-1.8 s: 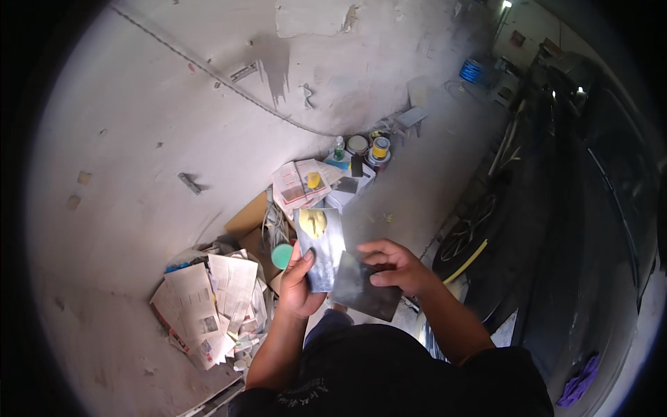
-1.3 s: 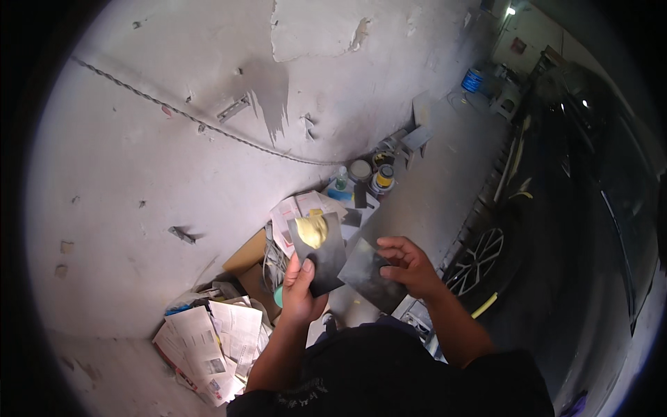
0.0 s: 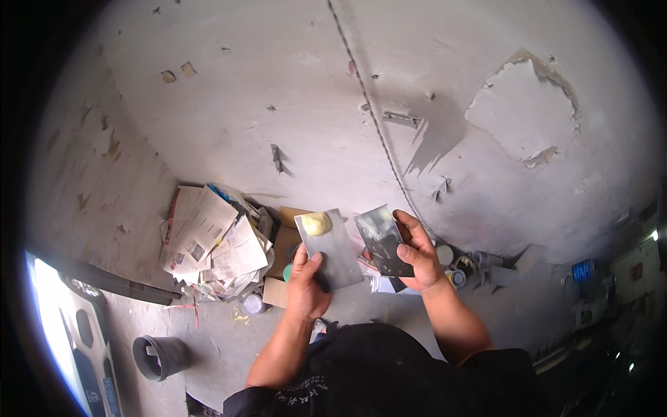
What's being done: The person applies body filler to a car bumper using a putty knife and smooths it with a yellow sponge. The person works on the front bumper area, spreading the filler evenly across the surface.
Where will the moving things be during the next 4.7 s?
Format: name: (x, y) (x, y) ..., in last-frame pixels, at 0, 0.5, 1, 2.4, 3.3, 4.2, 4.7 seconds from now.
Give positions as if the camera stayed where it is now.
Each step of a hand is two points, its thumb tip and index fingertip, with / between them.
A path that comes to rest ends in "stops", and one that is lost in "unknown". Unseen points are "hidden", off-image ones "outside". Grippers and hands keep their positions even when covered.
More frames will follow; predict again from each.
metal putty blade with yellow filler: (329, 249) (292, 253) (277, 247) (272, 260) (283, 287) (298, 280) (295, 279)
bare dark metal putty blade: (384, 241) (334, 260) (343, 249) (318, 275) (306, 280) (324, 262) (327, 263)
left hand: (320, 256)/(318, 231) (288, 260)/(282, 244) (271, 253)/(266, 234) (276, 281)/(270, 244) (276, 292)/(280, 260) (287, 286)/(292, 261) (286, 284)/(290, 261)
right hand: (400, 251)/(393, 212) (333, 274)/(326, 242) (350, 262)/(346, 237) (325, 267)/(320, 239) (333, 299)/(301, 286) (338, 275)/(317, 246) (337, 281)/(315, 256)

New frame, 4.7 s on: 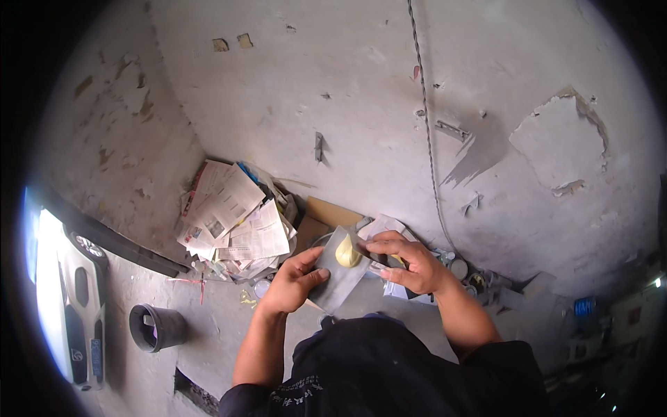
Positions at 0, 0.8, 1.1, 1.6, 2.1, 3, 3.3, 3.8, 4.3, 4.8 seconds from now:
metal putty blade with yellow filler: (338, 269) (344, 249) (353, 245) (384, 264) (366, 304) (359, 340) (348, 356) (336, 374) (328, 379) (316, 385)
bare dark metal putty blade: (379, 256) (399, 244) (393, 267) (399, 253) (353, 286) (339, 337) (326, 354) (315, 375) (311, 380) (301, 395)
yellow flexible spreader: hidden hidden (398, 256) (398, 256) (398, 256) (402, 251) (401, 292) (411, 306) (371, 314) (304, 376)
left hand: (328, 273)/(335, 250) (339, 256)/(338, 231) (352, 252)/(342, 230) (380, 268)/(379, 252) (366, 308)/(360, 300) (362, 348)/(352, 346) (350, 362)/(341, 359) (339, 379)/(331, 375) (331, 382)/(324, 380) (321, 387)/(311, 389)
right hand: (386, 275)/(369, 248) (409, 242)/(414, 215) (390, 282)/(396, 248) (408, 250)/(410, 231) (401, 272)/(405, 270) (402, 249)/(405, 240) (399, 289)/(391, 283) (409, 304)/(400, 292) (369, 313)/(361, 305) (306, 368)/(304, 377)

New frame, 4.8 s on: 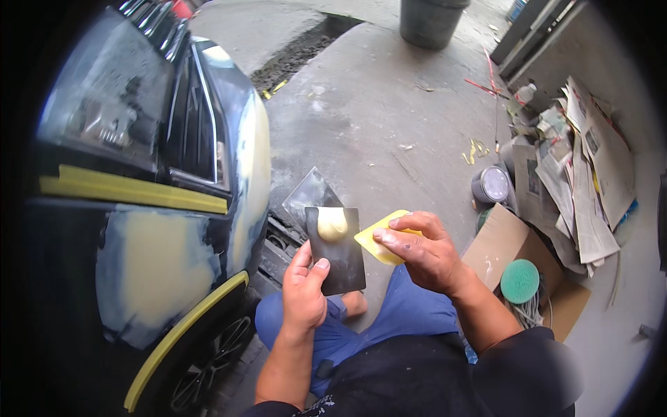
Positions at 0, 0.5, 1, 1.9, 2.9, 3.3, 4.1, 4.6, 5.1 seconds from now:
metal putty blade with yellow filler: (336, 249) (324, 248) (305, 296) (316, 289) (318, 285) (316, 286) (308, 305) (299, 324) (284, 337)
bare dark metal putty blade: (315, 201) (301, 202) (287, 269) (305, 264) (306, 259) (304, 260) (293, 279) (277, 298) (261, 315)
yellow flexible spreader: (386, 238) (342, 232) (326, 189) (258, 84) (259, 83) (251, 98) (243, 172) (248, 216) (250, 257)
left hand: (328, 261)/(328, 233) (317, 265)/(313, 237) (299, 310)/(292, 287) (305, 305)/(304, 287) (305, 299)/(304, 281) (302, 301)/(301, 283) (301, 323)/(294, 299) (294, 340)/(283, 317) (284, 354)/(266, 329)
right hand: (399, 246)/(381, 238) (359, 251)/(336, 247) (331, 189)/(322, 167) (266, 82)/(250, 75) (273, 81)/(252, 76) (259, 97)/(245, 91) (265, 176)/(242, 162) (269, 227)/(249, 207) (270, 266)/(248, 254)

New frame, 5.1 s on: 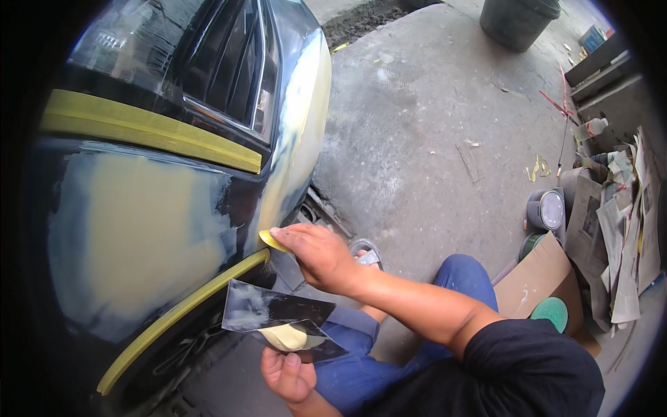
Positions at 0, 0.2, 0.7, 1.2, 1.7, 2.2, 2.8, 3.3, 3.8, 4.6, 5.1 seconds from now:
metal putty blade with yellow filler: (299, 342) (288, 342) (284, 353) (280, 359) (280, 371) (283, 371) (287, 364) (287, 356) (282, 356) (301, 320) (298, 297)
bare dark metal putty blade: (276, 310) (267, 311) (264, 324) (261, 333) (262, 345) (263, 346) (264, 339) (266, 331) (261, 331) (271, 290) (262, 256)
yellow flexible spreader: (277, 240) (302, 185) (275, 245) (280, 232) (295, 229) (303, 228) (305, 221) (287, 221) (296, 210) (375, 265) (380, 291)
left hand: (295, 363)/(279, 329) (289, 364)/(272, 331) (286, 370)/(264, 334) (285, 378)/(262, 342) (285, 384)/(263, 357) (286, 384)/(263, 353) (289, 380)/(268, 349) (291, 374)/(270, 343) (287, 375)/(266, 345) (300, 343)/(283, 309) (305, 321)/(270, 280)
right hand: (299, 250)/(275, 231) (321, 192)/(307, 165) (282, 266)/(264, 249) (285, 266)/(269, 264) (294, 261)/(281, 259) (305, 258)/(291, 254) (305, 250)/(291, 248) (308, 227)/(288, 207) (314, 221)/(297, 198) (380, 273)/(378, 231) (393, 282)/(379, 269)

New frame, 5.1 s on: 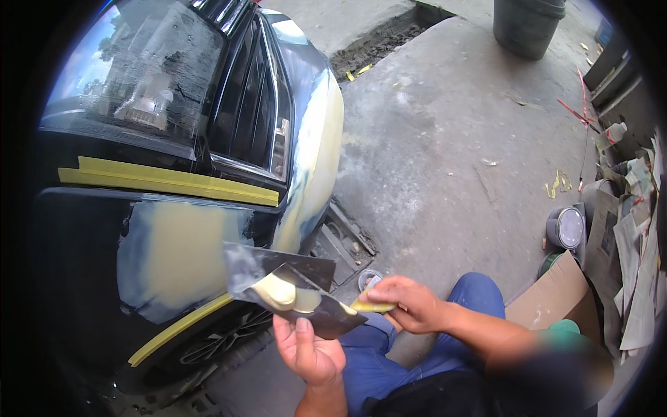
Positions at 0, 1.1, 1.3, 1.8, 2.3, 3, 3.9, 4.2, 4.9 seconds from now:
metal putty blade with yellow filler: (302, 302) (269, 333) (269, 332) (265, 337) (306, 310) (324, 277) (340, 207) (344, 212) (327, 243)
bare dark metal putty blade: (276, 269) (243, 310) (243, 309) (239, 313) (275, 288) (300, 252) (308, 168) (314, 169) (306, 227)
yellow flexible spreader: (373, 304) (288, 222) (317, 194) (294, 234) (375, 113) (323, 89) (415, 208) (388, 179) (364, 97)
left hand: (305, 321)/(282, 288) (280, 348)/(248, 318) (279, 347)/(249, 316) (275, 349)/(246, 320) (304, 329)/(287, 298) (320, 294)/(311, 268) (336, 229)/(329, 200) (342, 235)/(334, 203) (328, 267)/(317, 241)
right hand: (389, 297)/(370, 286) (308, 229)/(283, 214) (335, 203)/(314, 182) (313, 239)/(293, 223) (383, 117)/(373, 96) (337, 85)/(314, 74) (417, 250)/(395, 239) (393, 224)/(375, 209) (368, 99)/(360, 83)

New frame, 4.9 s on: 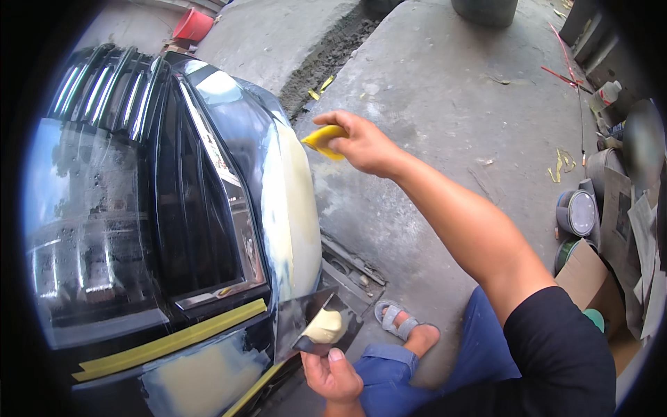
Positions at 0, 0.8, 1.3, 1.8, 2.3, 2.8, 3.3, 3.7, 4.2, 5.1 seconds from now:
metal putty blade with yellow filler: (327, 328) (327, 340) (314, 375) (308, 400) (302, 411) (304, 404) (301, 406) (299, 405) (296, 403) (296, 397)
bare dark metal putty blade: (301, 318) (298, 332) (279, 371) (270, 397) (266, 410) (265, 405) (263, 408) (256, 407) (253, 406) (251, 387)
yellow flexible spreader: (326, 141) (298, 134) (305, 193) (308, 267) (308, 309) (307, 230) (296, 318) (303, 276) (293, 320) (351, 333)
left hand: (334, 352)/(317, 329) (333, 362)/(307, 335) (324, 392)/(295, 369) (321, 414)/(283, 396) outside/(281, 407) outside/(285, 402) outside/(279, 403) outside/(276, 403) (311, 416)/(275, 401) (309, 414)/(272, 390)
right hand: (331, 144)/(317, 124) (301, 134)/(287, 120) (313, 196)/(295, 180) (326, 270)/(304, 256) (326, 312)/(302, 305) (316, 234)/(301, 216) (314, 324)/(292, 313) (314, 283)/(298, 260) (310, 324)/(291, 310) (355, 336)/(343, 306)

